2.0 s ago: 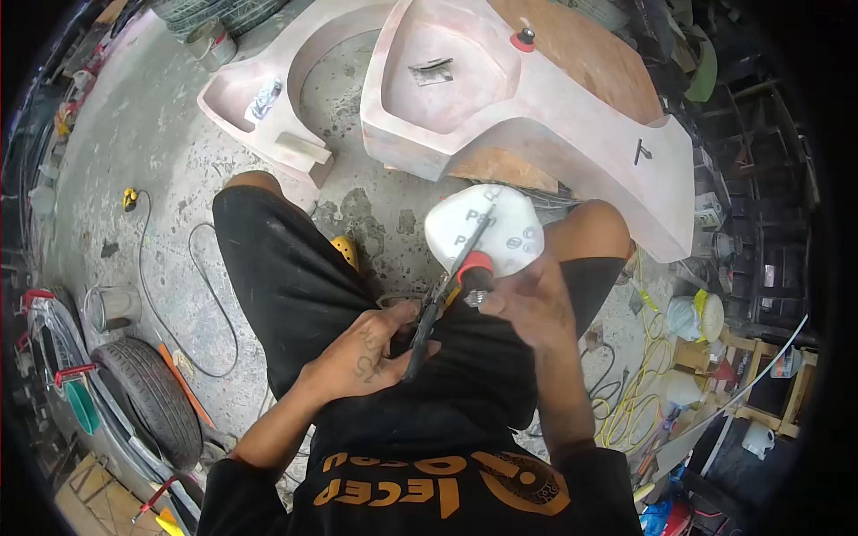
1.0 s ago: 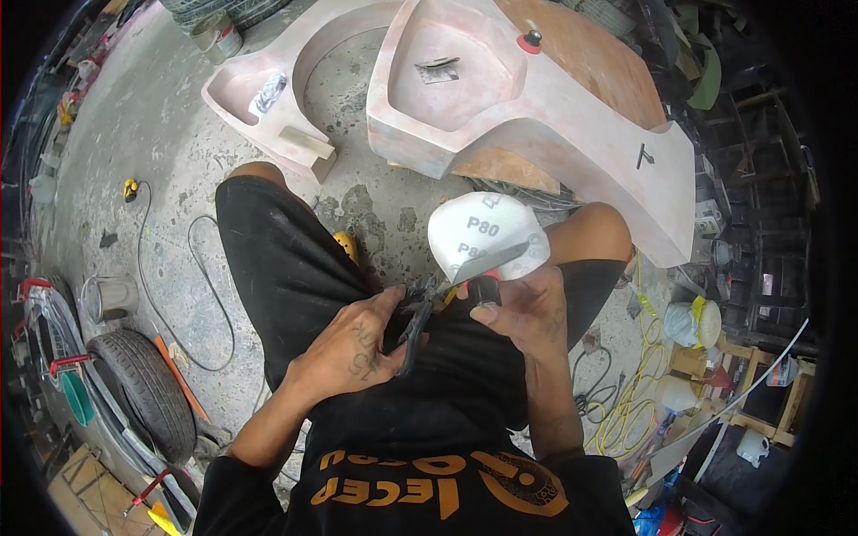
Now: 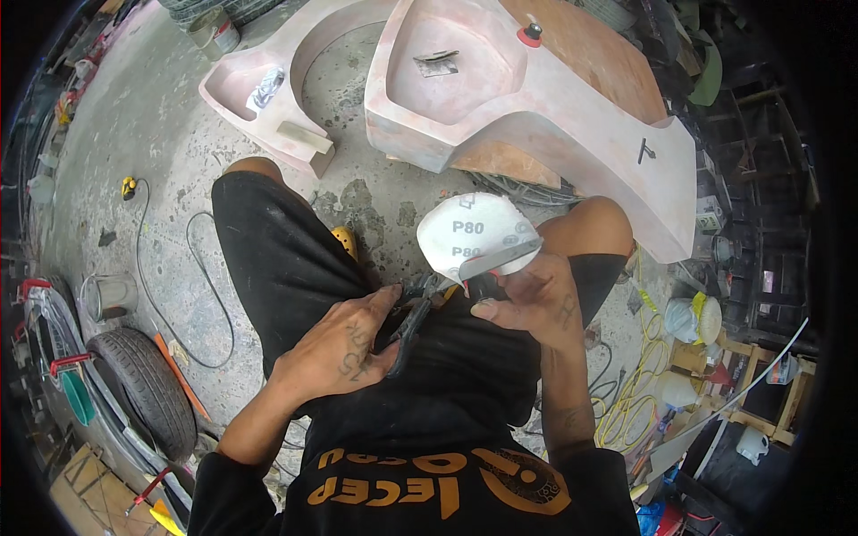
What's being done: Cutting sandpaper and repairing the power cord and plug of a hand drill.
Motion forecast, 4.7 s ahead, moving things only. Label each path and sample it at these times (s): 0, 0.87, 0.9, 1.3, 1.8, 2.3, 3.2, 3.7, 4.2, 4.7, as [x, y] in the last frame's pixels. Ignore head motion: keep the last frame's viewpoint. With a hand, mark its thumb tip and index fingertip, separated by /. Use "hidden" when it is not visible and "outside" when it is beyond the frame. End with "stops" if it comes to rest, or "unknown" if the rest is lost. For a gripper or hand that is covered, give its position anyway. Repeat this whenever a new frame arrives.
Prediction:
black-handled scissors: [434, 285] [428, 293] [427, 293] [432, 286] [428, 297] [422, 306] [425, 295] [425, 299] [437, 299] [415, 317]
white P80 sandpaper disc: [477, 234] [469, 250] [468, 255] [449, 231] [452, 251] [442, 261] [429, 250] [436, 257] [428, 255] [506, 165]
red and black sanding pad attachment: [483, 285] [486, 293] [485, 294] [477, 269] [485, 285] [482, 293] [476, 272] [485, 277] [478, 265] [525, 213]
left hand: [400, 342]/[402, 286] [393, 337]/[397, 290] [392, 336]/[397, 290] [424, 346]/[425, 307] [410, 345]/[413, 294] [401, 348]/[401, 304] [428, 346]/[422, 300] [411, 343]/[411, 292] [428, 370]/[441, 334] [408, 369]/[406, 318]
right hand: [474, 309]/[474, 267] [473, 317]/[475, 282] [473, 319]/[474, 285] [466, 296]/[470, 237] [477, 315]/[473, 251] [466, 322]/[464, 271] [469, 295]/[463, 254] [474, 302]/[467, 259] [476, 298]/[467, 255] [515, 242]/[536, 180]

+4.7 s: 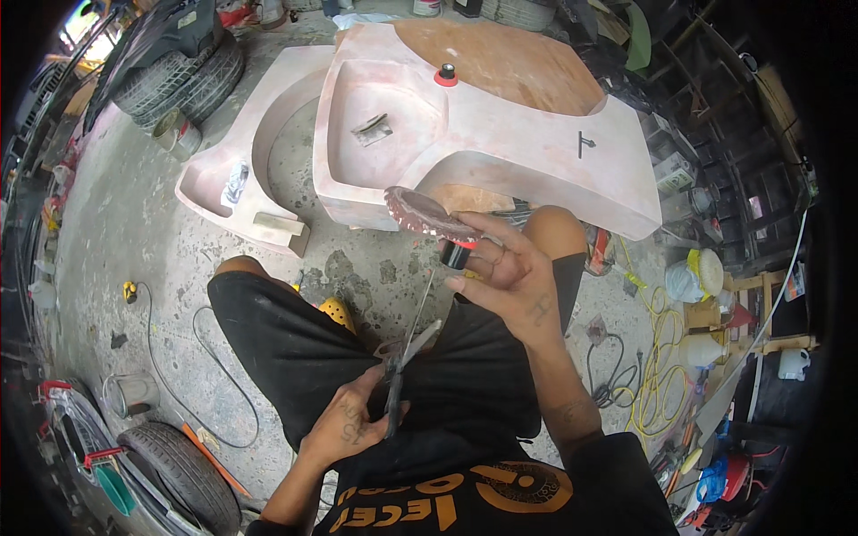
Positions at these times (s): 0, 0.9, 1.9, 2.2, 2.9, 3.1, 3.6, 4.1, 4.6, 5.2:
black-handled scissors: [401, 362] [314, 300] [325, 340] [394, 356] [384, 236] [363, 231] [320, 317] [398, 287] [395, 284] [404, 318]
white P80 sandpaper disc: [429, 214] [424, 248] [423, 259] [425, 255] [414, 315] [428, 341] [447, 248] [452, 199] [456, 204] [400, 268]
red and black sanding pad attachment: [457, 249] [460, 261] [457, 278] [464, 265] [442, 299] [449, 315] [486, 251] [485, 230] [478, 236] [439, 289]
left hand: [405, 408]/[394, 365] [380, 343]/[361, 318] [355, 387]/[345, 349] [382, 411]/[379, 381] [417, 303]/[398, 271] [421, 302]/[412, 280] [357, 348]/[344, 320] [397, 325]/[371, 281] [395, 322]/[370, 287] [397, 341]/[387, 293]
right hand: [456, 277]/[459, 218] [482, 251]/[455, 246] [467, 292]/[450, 272] [478, 275]/[458, 253] [445, 317]/[440, 280] [451, 329]/[431, 295] [502, 260]/[477, 238] [493, 254]/[487, 218] [484, 263]/[481, 226] [440, 309]/[440, 265]

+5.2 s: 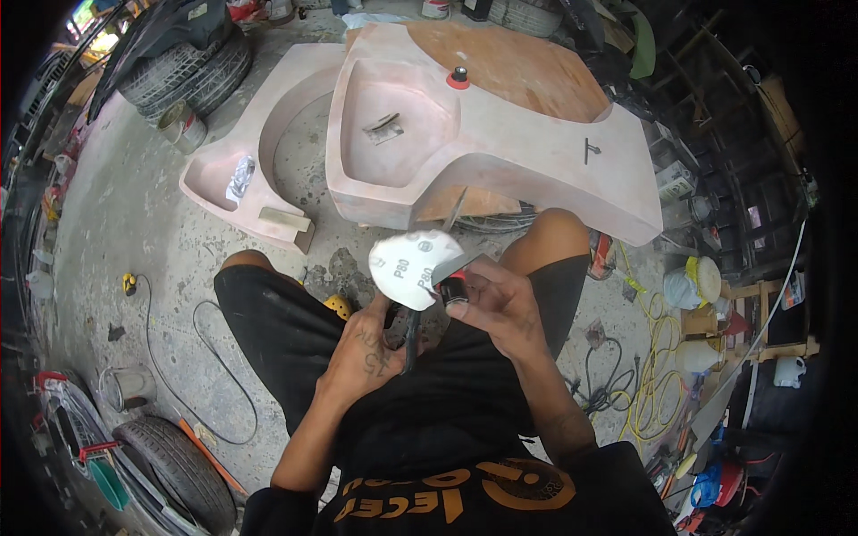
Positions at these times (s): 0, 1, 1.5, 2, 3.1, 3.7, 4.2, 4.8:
black-handled scissors: [416, 315] [408, 330] [402, 337] [405, 344] [439, 293] [439, 301] [436, 294] [378, 295]
white P80 sandpaper disc: [416, 265] [425, 291] [425, 302] [407, 290] [421, 330] [419, 335] [423, 334] [386, 311]
red and black sanding pad attachment: [453, 287] [464, 306] [465, 310] [444, 290] [460, 308] [462, 312] [457, 306] [463, 260]
left hand: [408, 338]/[399, 290] [387, 347]/[391, 303] [379, 351]/[386, 309] [413, 355]/[414, 333] [376, 363]/[388, 316] [370, 354]/[383, 309] [385, 363]/[398, 335] [361, 338]/[360, 312]
right hand: [454, 306]/[455, 263] [463, 328]/[459, 290] [467, 331]/[461, 298] [447, 334]/[442, 267] [462, 332]/[449, 293] [463, 337]/[449, 298] [460, 330]/[448, 301] [456, 270]/[456, 255]

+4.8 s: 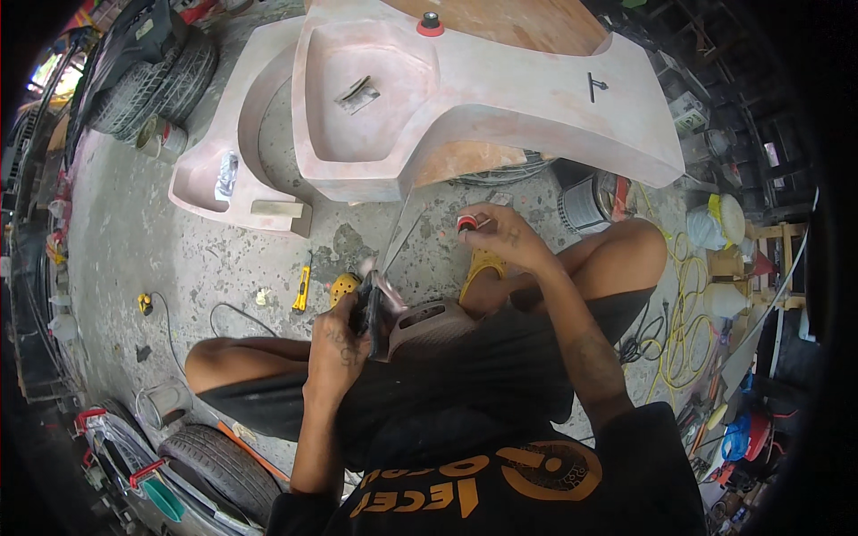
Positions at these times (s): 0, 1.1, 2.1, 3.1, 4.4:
black-handled scissors: [379, 279] [386, 275] hidden hidden [448, 229]
white P80 sandpaper disc: [389, 297] [432, 258] stops
red and black sanding pad attachment: [468, 225] [484, 227] [551, 212] [503, 274] [440, 390]
blue electric hand drill: hidden hidden [636, 321] [540, 335] [560, 413]
left hand: [367, 328]/[363, 300] [370, 282]/[366, 266] [473, 208]/[473, 162] [506, 298]/[491, 246] [426, 401]/[441, 374]
right hand: [461, 238]/[461, 219] [464, 238]/[459, 225] [555, 221]/[544, 205] [513, 326]/[536, 304] [555, 451]/[531, 400]

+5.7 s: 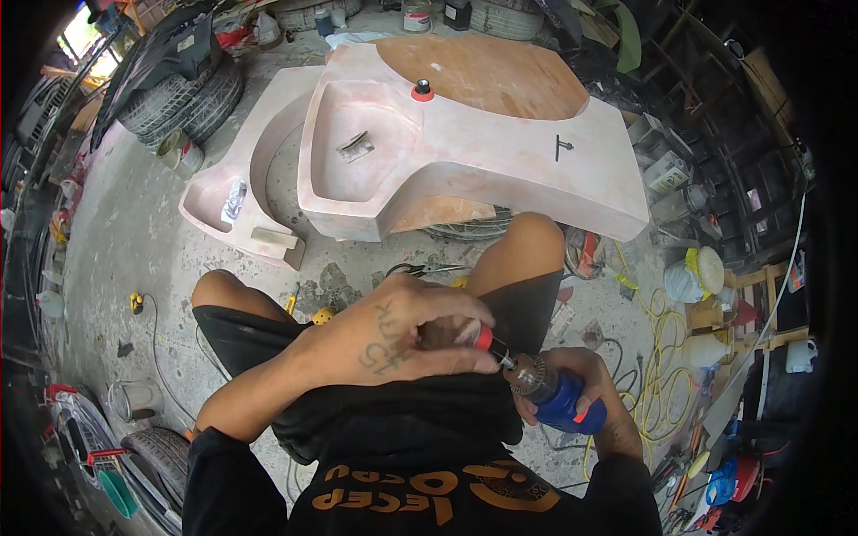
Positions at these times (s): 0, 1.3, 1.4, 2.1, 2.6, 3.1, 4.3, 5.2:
red and black sanding pad attachment: [493, 344] [527, 308] [675, 143] hidden hidden [606, 347] [572, 363] [666, 262]
blue electric hand drill: [560, 398] [580, 406] [654, 382] [693, 391] [716, 395] [536, 421] [526, 414] [591, 362]
black drill power cord: hidden hidden [529, 396] [563, 359] [324, 280] [296, 385] [333, 398] [389, 329]
left hand: [457, 388]/[485, 322] [499, 343]/[513, 306] [546, 236]/[576, 212] [581, 349]/[580, 333] [324, 339]/[300, 344] [348, 415]/[338, 408] [382, 371]/[377, 359] [541, 150]/[540, 140]
right hand: [586, 412]/[525, 413] [621, 408]/[547, 402] [717, 366]/[641, 366] unknown

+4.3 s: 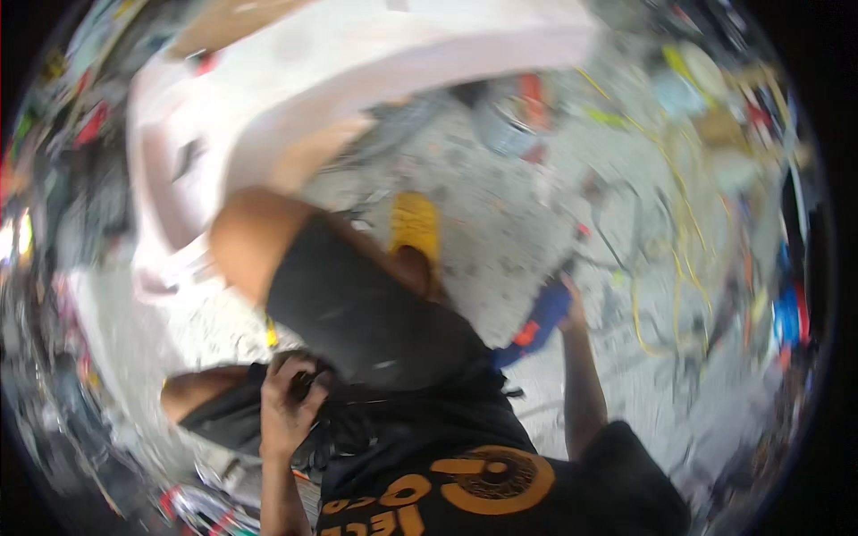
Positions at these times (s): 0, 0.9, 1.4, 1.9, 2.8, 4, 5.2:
red and black sanding pad attachment: [581, 234] [655, 91] [613, 206] [632, 191] [565, 200] [565, 200] hidden
blue electric hand drill: [547, 312] [572, 304] [518, 344] [504, 345] [468, 329] stops
black drill power cord: [315, 409] [338, 306] [338, 306] [338, 306] [318, 308] [305, 307] [304, 316]
black T-shaped chuck key: outside outside outside [275, 329] [300, 329] [308, 334] hidden
left hand: [327, 380]/[314, 371] [374, 12]/[368, 0] outside [294, 335]/[288, 330] [305, 326]/[304, 323] [316, 330]/[304, 327] [306, 348]/[289, 330]
right hand: [564, 277]/[554, 276] [589, 231]/[597, 211] [566, 281]/[561, 281] [565, 299]/[577, 272] [316, 331]/[316, 310] [334, 306]/[334, 297] [326, 312]/[326, 306]

